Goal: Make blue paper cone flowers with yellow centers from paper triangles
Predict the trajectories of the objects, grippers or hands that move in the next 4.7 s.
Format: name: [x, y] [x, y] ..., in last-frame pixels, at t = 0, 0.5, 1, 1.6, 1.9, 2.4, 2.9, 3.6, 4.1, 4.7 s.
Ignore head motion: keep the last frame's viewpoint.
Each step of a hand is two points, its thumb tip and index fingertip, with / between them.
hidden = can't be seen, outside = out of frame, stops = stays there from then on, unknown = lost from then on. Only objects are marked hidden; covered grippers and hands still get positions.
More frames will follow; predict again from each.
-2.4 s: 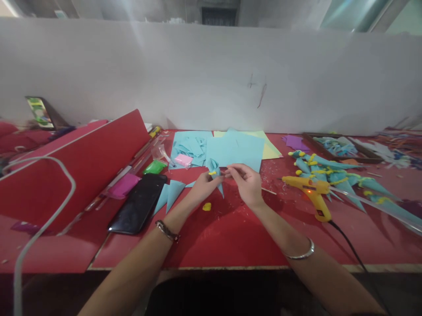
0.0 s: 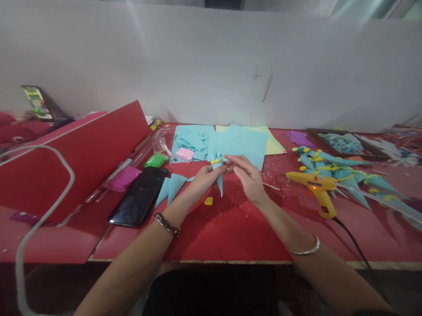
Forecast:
left hand: [227, 168]/[227, 173] [227, 167]/[224, 175] [228, 167]/[226, 174] [219, 159]/[227, 163] [222, 164]/[224, 171] [221, 164]/[231, 166] [221, 163]/[235, 163] [212, 158]/[227, 156] [213, 158]/[227, 157] [217, 162]/[233, 160]
right hand: [235, 167]/[223, 157] [229, 171]/[217, 161] [235, 162]/[232, 161] [230, 164]/[227, 163] [225, 170]/[222, 163] [228, 167]/[224, 160] [243, 157]/[239, 155] [237, 158]/[232, 156] [236, 160]/[230, 158] [242, 156]/[233, 158]

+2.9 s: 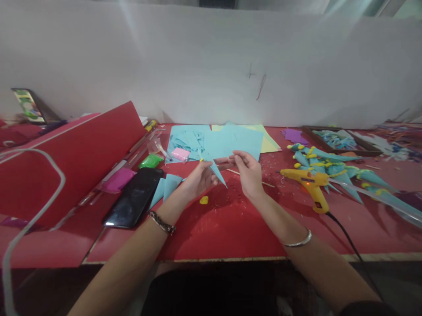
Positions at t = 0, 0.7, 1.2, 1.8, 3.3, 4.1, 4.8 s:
left hand: [215, 163]/[229, 162] [206, 157]/[221, 155] [206, 158]/[221, 156] [211, 161]/[227, 159] [205, 159]/[219, 157] [205, 158]/[218, 158] [215, 164]/[224, 166]
right hand: [237, 155]/[233, 153] [231, 157]/[226, 155] [230, 159]/[224, 156] [236, 155]/[227, 157] [237, 153]/[231, 154] [241, 151]/[235, 155] [235, 155]/[235, 154]

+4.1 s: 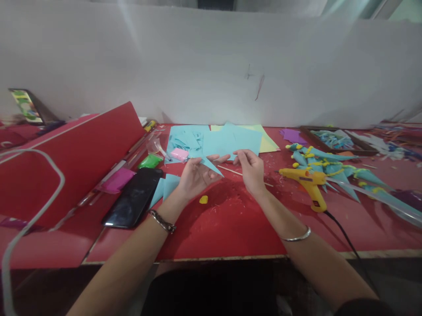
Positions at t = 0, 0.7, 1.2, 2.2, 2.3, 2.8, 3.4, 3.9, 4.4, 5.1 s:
blue paper cone with yellow trim: [208, 164] [209, 165] [210, 166] [211, 165] [211, 165] [206, 161] [198, 156] [206, 159] stops
left hand: [204, 158]/[217, 158] [215, 163]/[223, 166] [216, 165]/[224, 167] [219, 166]/[223, 170] [219, 165]/[219, 171] [218, 164]/[214, 172] [211, 158]/[209, 164] [219, 164]/[219, 165] [217, 163]/[217, 164] [220, 164]/[217, 174]
right hand: [240, 151]/[234, 155] [234, 155]/[234, 154] [231, 157]/[232, 155] [229, 158]/[227, 157] [224, 161]/[223, 160] [220, 165]/[216, 162] [225, 166]/[219, 163] [225, 168]/[218, 168] [224, 170]/[216, 169] [226, 161]/[225, 164]

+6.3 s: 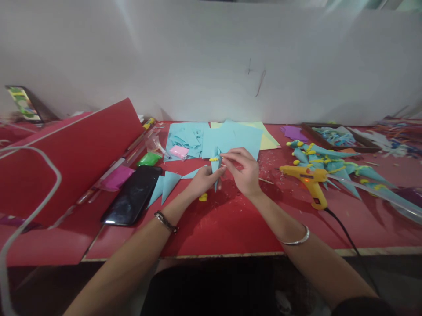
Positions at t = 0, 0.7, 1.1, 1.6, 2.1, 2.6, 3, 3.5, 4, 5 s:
blue paper cone with yellow trim: [216, 163] [216, 164] [216, 163] [217, 164] [216, 164] [203, 154] [201, 153] [200, 151] [205, 153] [205, 153]
yellow clay lump: [203, 197] [203, 197] [203, 197] [203, 197] [203, 197] [203, 197] [203, 198] [213, 169] [213, 170] [216, 168]
left hand: [227, 169]/[221, 186] [227, 171]/[221, 187] [228, 170]/[222, 185] [228, 171]/[220, 184] [227, 171]/[221, 185] [213, 162]/[210, 169] [210, 162]/[209, 168] [207, 161]/[208, 165] [216, 160]/[211, 172] [218, 162]/[212, 172]
right hand: [226, 159]/[219, 156] [223, 160]/[217, 155] [227, 158]/[223, 157] [226, 158]/[223, 159] [225, 159]/[222, 159] [213, 175]/[213, 182] [204, 198]/[201, 197] [216, 169]/[214, 168] [218, 167]/[213, 167] [232, 154]/[228, 155]

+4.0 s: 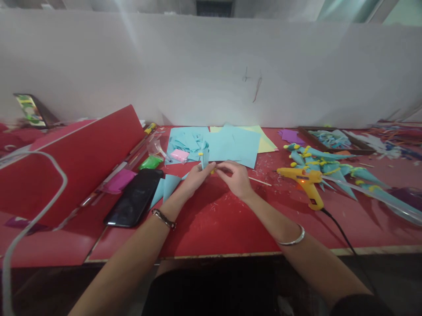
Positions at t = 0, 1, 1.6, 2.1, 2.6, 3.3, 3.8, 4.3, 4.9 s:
blue paper cone with yellow trim: [204, 156] [205, 156] [205, 157] [206, 157] [206, 157] [207, 158] [209, 160] [216, 164] [217, 165]
left hand: [215, 163]/[211, 175] [217, 165]/[211, 174] [217, 166]/[214, 174] [218, 166]/[213, 175] [218, 166]/[214, 175] [219, 166]/[214, 175] [221, 169]/[216, 178] [227, 175]/[228, 177] [229, 177]/[225, 182]
right hand: [217, 170]/[213, 170] [231, 157]/[227, 158] [227, 159]/[225, 159] [228, 157]/[225, 161] [227, 158]/[225, 162] [227, 158]/[228, 158] [230, 156]/[227, 158] [224, 164]/[218, 162] [223, 164]/[219, 163]

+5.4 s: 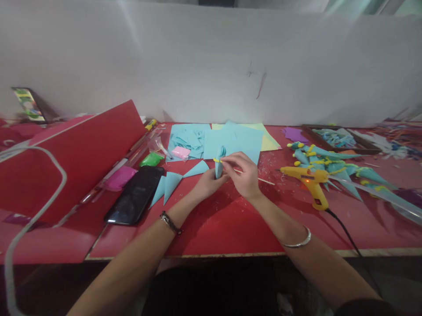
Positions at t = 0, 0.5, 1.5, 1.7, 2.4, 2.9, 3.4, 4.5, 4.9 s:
blue paper cone with yellow trim: [219, 163] [219, 163] [202, 154] [204, 153] stops
yellow clay lump: hidden [224, 178] [216, 163] [218, 164] [218, 167] stops
left hand: [230, 175]/[227, 181] [228, 177]/[218, 181] [214, 156]/[213, 171] [216, 158]/[212, 173] [220, 161]/[218, 171] [221, 162]/[219, 172] [221, 161]/[218, 172] [220, 161]/[217, 173] [220, 162]/[220, 171]
right hand: [226, 162]/[220, 161] [225, 163]/[221, 163] [222, 165]/[217, 161] [222, 165]/[218, 163] [238, 151]/[234, 153] [229, 157]/[228, 156] [227, 158]/[226, 156] [237, 150]/[236, 162] [232, 156]/[236, 164]

